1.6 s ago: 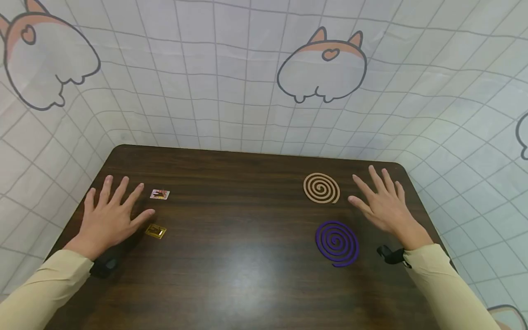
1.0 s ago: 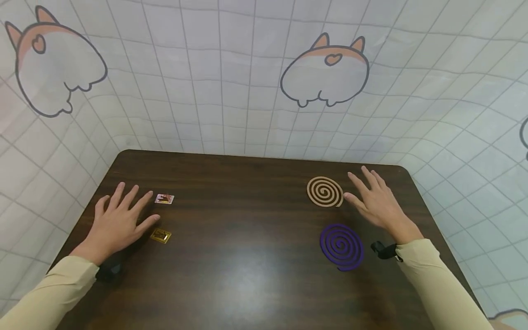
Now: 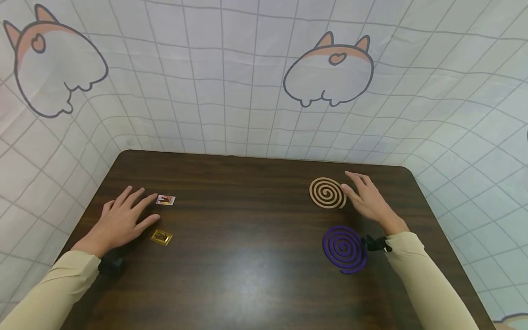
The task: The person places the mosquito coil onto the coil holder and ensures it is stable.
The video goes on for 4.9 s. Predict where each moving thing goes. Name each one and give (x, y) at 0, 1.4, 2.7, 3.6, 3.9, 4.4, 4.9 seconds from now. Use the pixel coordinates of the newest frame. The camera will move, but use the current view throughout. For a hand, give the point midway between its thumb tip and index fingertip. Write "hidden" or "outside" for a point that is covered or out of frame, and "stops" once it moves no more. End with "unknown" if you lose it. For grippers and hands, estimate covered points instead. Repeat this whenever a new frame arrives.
right hand: (341, 178) (336, 180) (327, 185) (328, 186) (329, 186) (327, 187) (324, 188)

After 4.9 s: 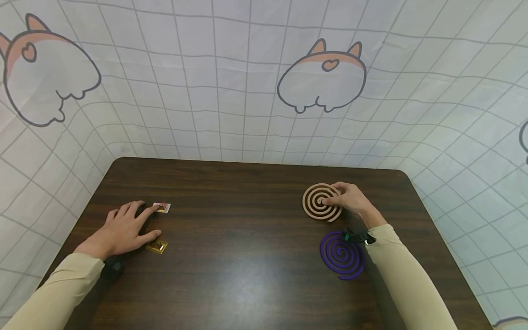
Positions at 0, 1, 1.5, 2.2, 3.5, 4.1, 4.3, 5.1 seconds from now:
tan spiral mosquito coil: (322, 201) (321, 197) (321, 194) (316, 192) (301, 189) (292, 189) (290, 189) (279, 190)
right hand: (322, 194) (320, 191) (318, 189) (313, 185) (299, 182) (291, 182) (288, 182) (278, 182)

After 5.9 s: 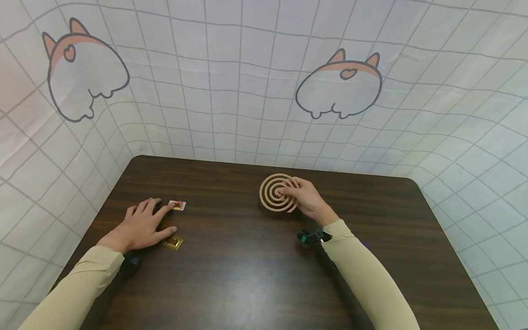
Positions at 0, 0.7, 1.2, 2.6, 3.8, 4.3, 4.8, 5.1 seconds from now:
tan spiral mosquito coil: (279, 192) (267, 192) (259, 193) (234, 196) (219, 197) (213, 197) (206, 196) (202, 196)
right hand: (278, 185) (267, 185) (259, 186) (235, 189) (220, 189) (214, 190) (207, 190) (204, 189)

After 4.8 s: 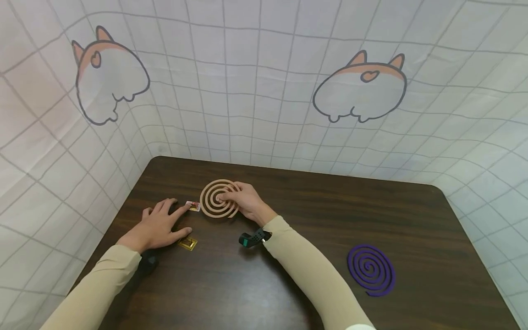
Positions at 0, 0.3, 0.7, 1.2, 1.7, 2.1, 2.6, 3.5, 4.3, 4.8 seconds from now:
tan spiral mosquito coil: (219, 198) (216, 197) (211, 198) (206, 198) (201, 199) stops
right hand: (221, 192) (218, 190) (214, 191) (208, 190) (206, 191) (204, 193) stops

